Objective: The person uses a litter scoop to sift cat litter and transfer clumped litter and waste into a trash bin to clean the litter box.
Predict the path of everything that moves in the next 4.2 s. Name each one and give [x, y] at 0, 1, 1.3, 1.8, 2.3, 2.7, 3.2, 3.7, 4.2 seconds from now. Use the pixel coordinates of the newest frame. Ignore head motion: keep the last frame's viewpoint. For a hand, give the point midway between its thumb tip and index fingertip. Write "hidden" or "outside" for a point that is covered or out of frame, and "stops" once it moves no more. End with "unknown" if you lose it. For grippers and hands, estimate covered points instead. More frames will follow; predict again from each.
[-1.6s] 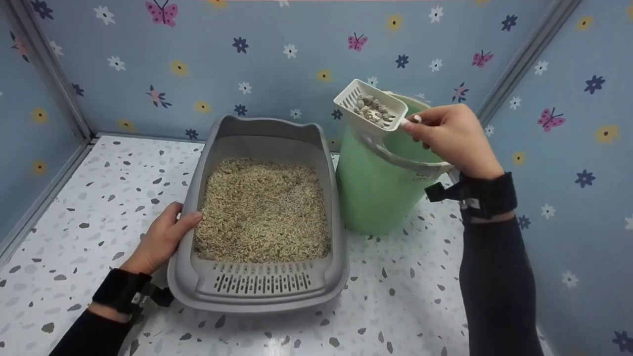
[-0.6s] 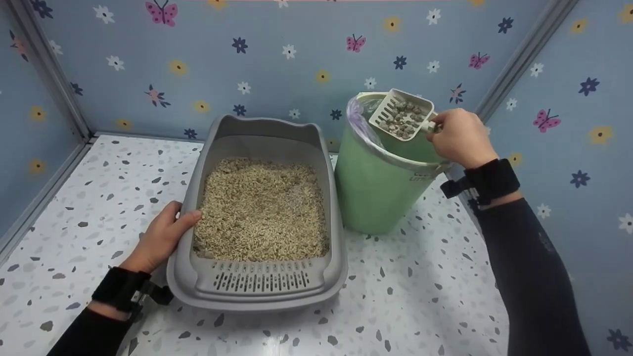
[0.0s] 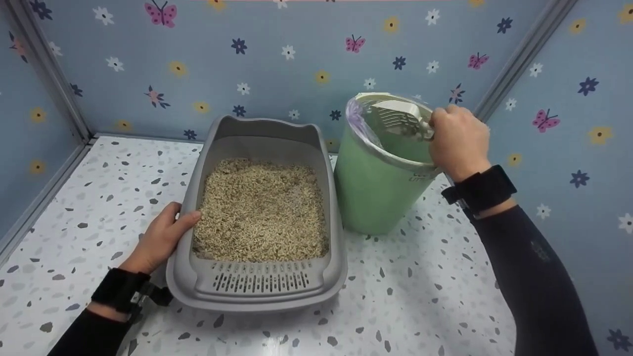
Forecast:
white slotted litter scoop: [400, 118] [408, 95] [375, 100] [302, 153] [277, 194] [267, 205] [267, 207] [272, 208] [272, 208]
left hand: [189, 208] [189, 208] [189, 208] [189, 208] [189, 208] [189, 208] [188, 208] [188, 209] [190, 224]
right hand: [433, 128] [426, 121] [395, 129] [326, 171] [301, 197] [290, 209] [284, 222] [319, 189] [332, 213]

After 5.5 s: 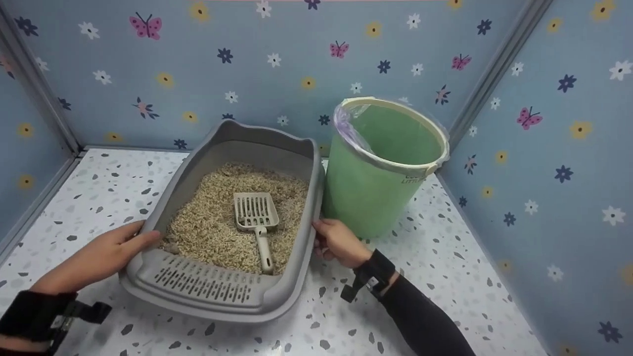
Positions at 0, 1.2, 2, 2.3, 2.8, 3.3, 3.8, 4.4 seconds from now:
left hand: [149, 221] [119, 243] [112, 229] [117, 235] [124, 239] [134, 256] [130, 252] [123, 246]
right hand: [306, 223] [309, 211] [314, 215] [320, 209] [327, 214] [329, 213] [334, 218] [333, 221]

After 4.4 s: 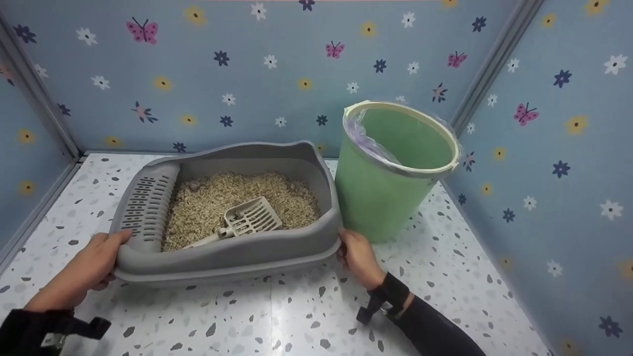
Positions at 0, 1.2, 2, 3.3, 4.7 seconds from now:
left hand: [124, 238] [113, 228] [124, 213] [155, 208] [175, 200]
right hand: [332, 230] [326, 228] [321, 233] [321, 239] [328, 240]

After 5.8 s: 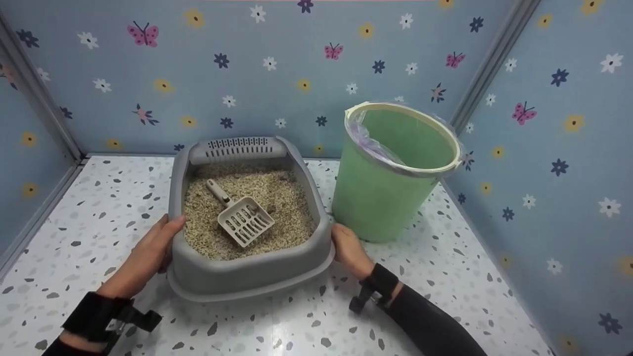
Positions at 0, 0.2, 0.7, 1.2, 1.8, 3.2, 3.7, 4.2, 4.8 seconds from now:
white slotted litter scoop: [243, 220] [243, 220] [243, 220] [243, 220] [243, 220] [243, 220] [240, 221] [239, 225] [232, 209]
left hand: [170, 205] [170, 204] [180, 201] stops

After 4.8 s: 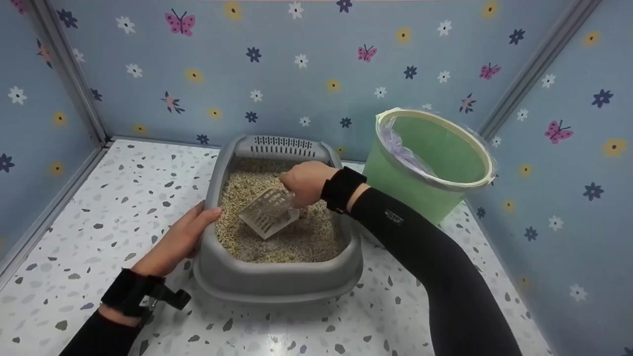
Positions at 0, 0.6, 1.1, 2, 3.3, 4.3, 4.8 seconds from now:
white slotted litter scoop: [270, 213] [259, 172] [248, 172] [258, 174] [262, 172] [302, 171] [301, 186]
right hand: [286, 194] [281, 172] [263, 164] [275, 171] [278, 168] [315, 171] [315, 181]

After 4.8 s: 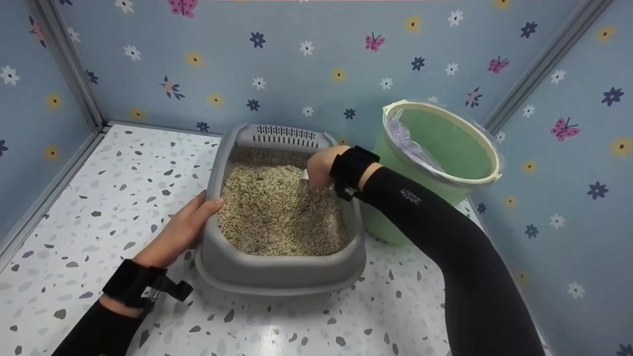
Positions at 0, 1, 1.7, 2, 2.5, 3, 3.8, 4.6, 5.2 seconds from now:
white slotted litter scoop: [306, 178] [280, 164] [283, 163] [263, 175] [299, 182] [262, 205] [315, 205] [307, 188] [323, 183]
right hand: [319, 173] [295, 167] [310, 165] [289, 170] [317, 168] [278, 186] [322, 182] [330, 172] [333, 163]

